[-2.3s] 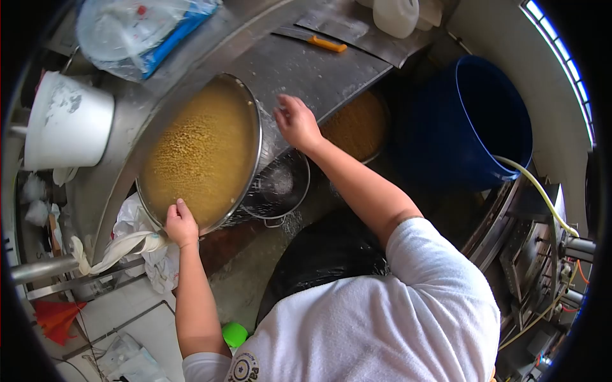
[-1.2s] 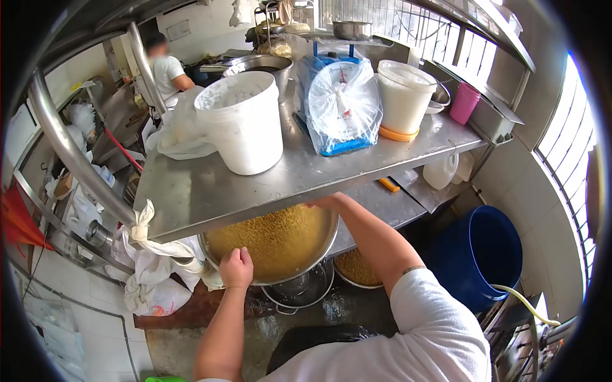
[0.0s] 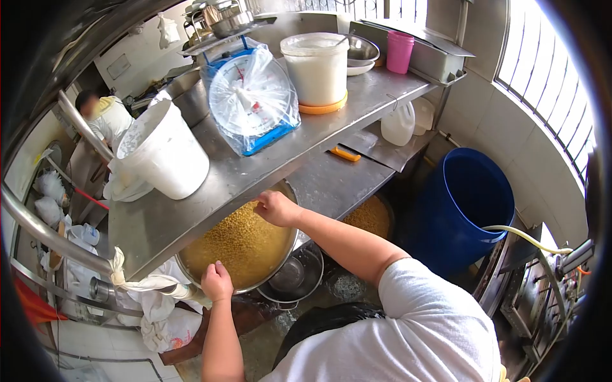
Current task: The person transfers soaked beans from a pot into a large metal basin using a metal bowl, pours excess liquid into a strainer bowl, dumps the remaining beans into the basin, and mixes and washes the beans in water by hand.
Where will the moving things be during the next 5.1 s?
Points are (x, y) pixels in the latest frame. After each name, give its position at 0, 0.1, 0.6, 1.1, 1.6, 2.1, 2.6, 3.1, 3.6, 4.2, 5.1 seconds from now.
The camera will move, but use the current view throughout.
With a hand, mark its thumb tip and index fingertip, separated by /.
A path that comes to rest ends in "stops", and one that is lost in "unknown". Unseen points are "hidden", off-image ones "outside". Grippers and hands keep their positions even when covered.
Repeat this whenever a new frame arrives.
large metal basin of soaked beans: (237, 237) (237, 236) (243, 234) (247, 236) (246, 231) (247, 229) (237, 237) (229, 244) (238, 236) (243, 234) (246, 237)
left hand: (219, 262)/(219, 273) (219, 262)/(219, 272) (220, 261)/(219, 273) (221, 260)/(221, 271) (221, 260)/(220, 273) (221, 260)/(221, 271) (219, 263)/(219, 273) (227, 263)/(210, 256) (244, 240)/(220, 223) (230, 233)/(225, 227) (225, 230)/(220, 228)
right hand: (261, 209)/(255, 203) (272, 205)/(267, 198) (346, 190)/(347, 187) (315, 182)/(314, 176) (271, 174)/(274, 164) (340, 177)/(346, 168) (307, 223)/(310, 215) (279, 212)/(287, 197) (281, 216)/(286, 202) (283, 219)/(284, 211) (287, 218)/(287, 208)

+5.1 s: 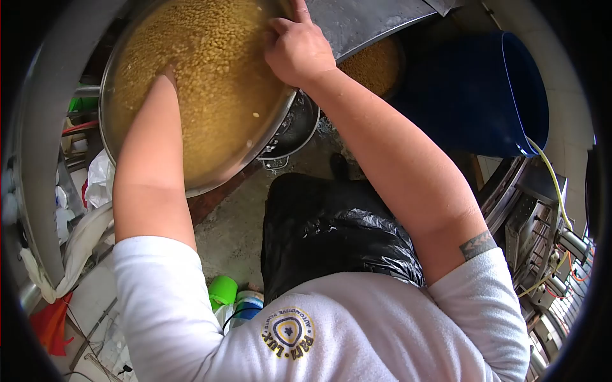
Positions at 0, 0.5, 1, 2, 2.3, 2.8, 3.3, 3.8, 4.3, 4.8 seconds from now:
large metal basin of soaked beans: (199, 88) (189, 92) (182, 92) (201, 77) (191, 80) (170, 110) (167, 124) (171, 135) (165, 155) (172, 155)
left hand: (173, 84)/(166, 83) (173, 99)/(167, 100) (187, 107)/(184, 109) (169, 5)/outside (163, 25)/(164, 23) (159, 173)/(154, 166) (148, 175)/(145, 168) (149, 176)/(149, 169) (147, 183)/(147, 177) (149, 181)/(150, 176)
right hand: (278, 39)/(276, 23) (274, 41)/(271, 24) (268, 42)/(271, 27) (274, 42)/(276, 31) (270, 41)/(272, 28) (284, 24)/(295, 16) (288, 51)/(297, 47) (285, 102)/(277, 101) (263, 149)/(286, 122) (240, 142)/(246, 101)

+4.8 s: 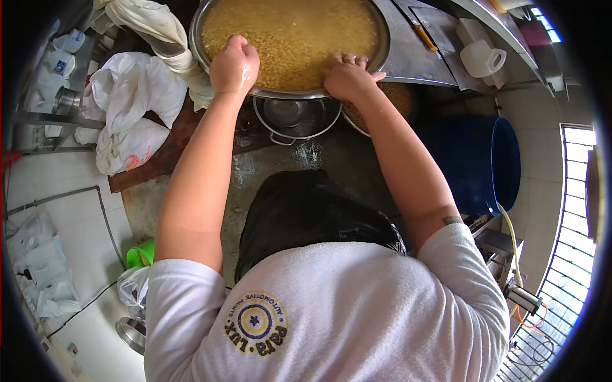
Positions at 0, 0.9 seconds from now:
large metal basin of soaked beans: (290, 40) (321, 30)
left hand: (246, 46)/(245, 45) (307, 101)/(313, 91)
right hand: (325, 70)/(339, 55) (332, 133)/(333, 117)

